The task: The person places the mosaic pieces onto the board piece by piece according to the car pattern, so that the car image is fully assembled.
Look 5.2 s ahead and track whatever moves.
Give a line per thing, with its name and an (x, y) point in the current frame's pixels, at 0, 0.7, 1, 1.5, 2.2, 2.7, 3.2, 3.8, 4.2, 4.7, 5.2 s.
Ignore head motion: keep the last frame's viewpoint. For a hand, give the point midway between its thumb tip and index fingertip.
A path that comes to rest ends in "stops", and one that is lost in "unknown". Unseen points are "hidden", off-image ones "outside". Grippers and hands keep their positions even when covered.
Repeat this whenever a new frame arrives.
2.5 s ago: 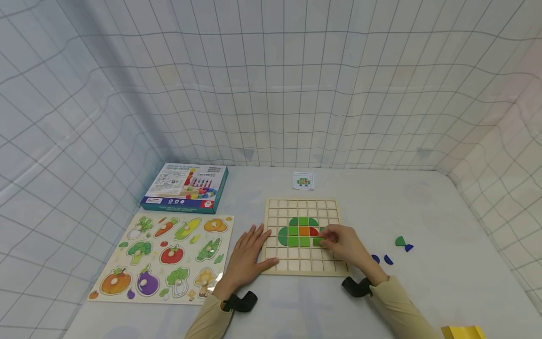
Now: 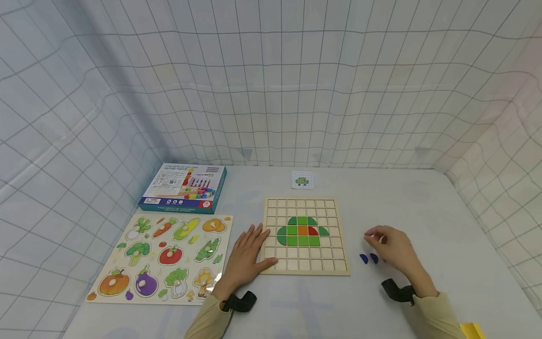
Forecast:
dark green quarter-circle tile: (398, 239) (398, 238) (396, 236) (391, 237) (347, 238) (328, 241) stops
right hand: (356, 237) (391, 240) (388, 241) (381, 239) (338, 238) (321, 240) (319, 238) (318, 240) (318, 242) (323, 241) (353, 243)

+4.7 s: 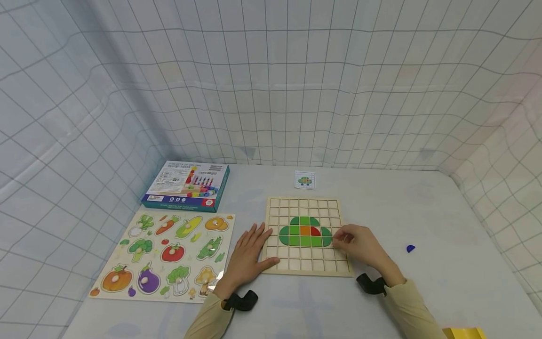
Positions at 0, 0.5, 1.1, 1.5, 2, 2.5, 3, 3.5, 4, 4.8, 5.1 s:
blue semicircle tile: (366, 260) (366, 260) (365, 257) (363, 255) (346, 248) (301, 250) (293, 251) stops
right hand: (325, 242) (356, 244) (358, 259) (354, 257) (337, 251) (294, 253) (284, 252) (284, 252) (284, 252) (343, 252) (364, 260)

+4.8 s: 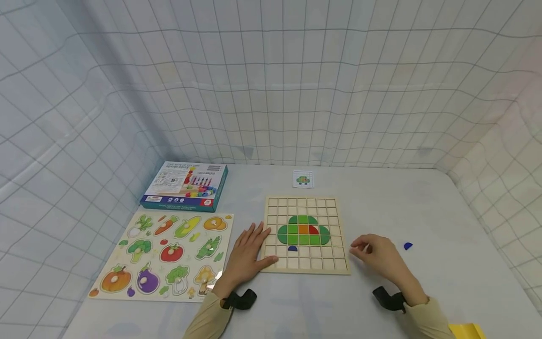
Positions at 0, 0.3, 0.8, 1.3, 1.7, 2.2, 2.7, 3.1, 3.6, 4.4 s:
blue semicircle tile: (374, 255) (374, 254) (374, 255) (369, 257) (366, 258) (365, 257) (344, 248) (316, 253) (297, 252) (292, 252)
right hand: (341, 250) (362, 258) (366, 258) (360, 260) (359, 261) (358, 261) (332, 252) (305, 257) (289, 254) (284, 253)

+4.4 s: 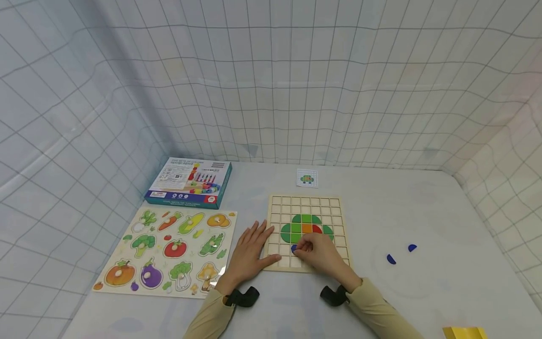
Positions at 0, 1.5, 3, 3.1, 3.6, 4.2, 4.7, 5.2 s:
blue semicircle tile: (391, 259) hidden (383, 257) (382, 256) (378, 254) (326, 249) (318, 248) (318, 248)
right hand: (287, 252) (361, 241) (372, 259) (371, 259) (367, 256) (318, 251) (308, 248) (309, 250)

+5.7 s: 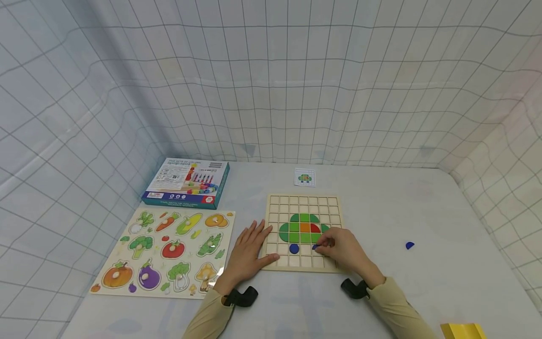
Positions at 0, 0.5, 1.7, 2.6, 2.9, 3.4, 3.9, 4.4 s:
blue semicircle tile: (410, 245) (410, 245) (402, 246) (387, 241) (363, 239) (330, 249) (319, 254) (317, 252)
right hand: (308, 250) (321, 247) (393, 247) (375, 244) (351, 242) (321, 252) (311, 255) (309, 253)

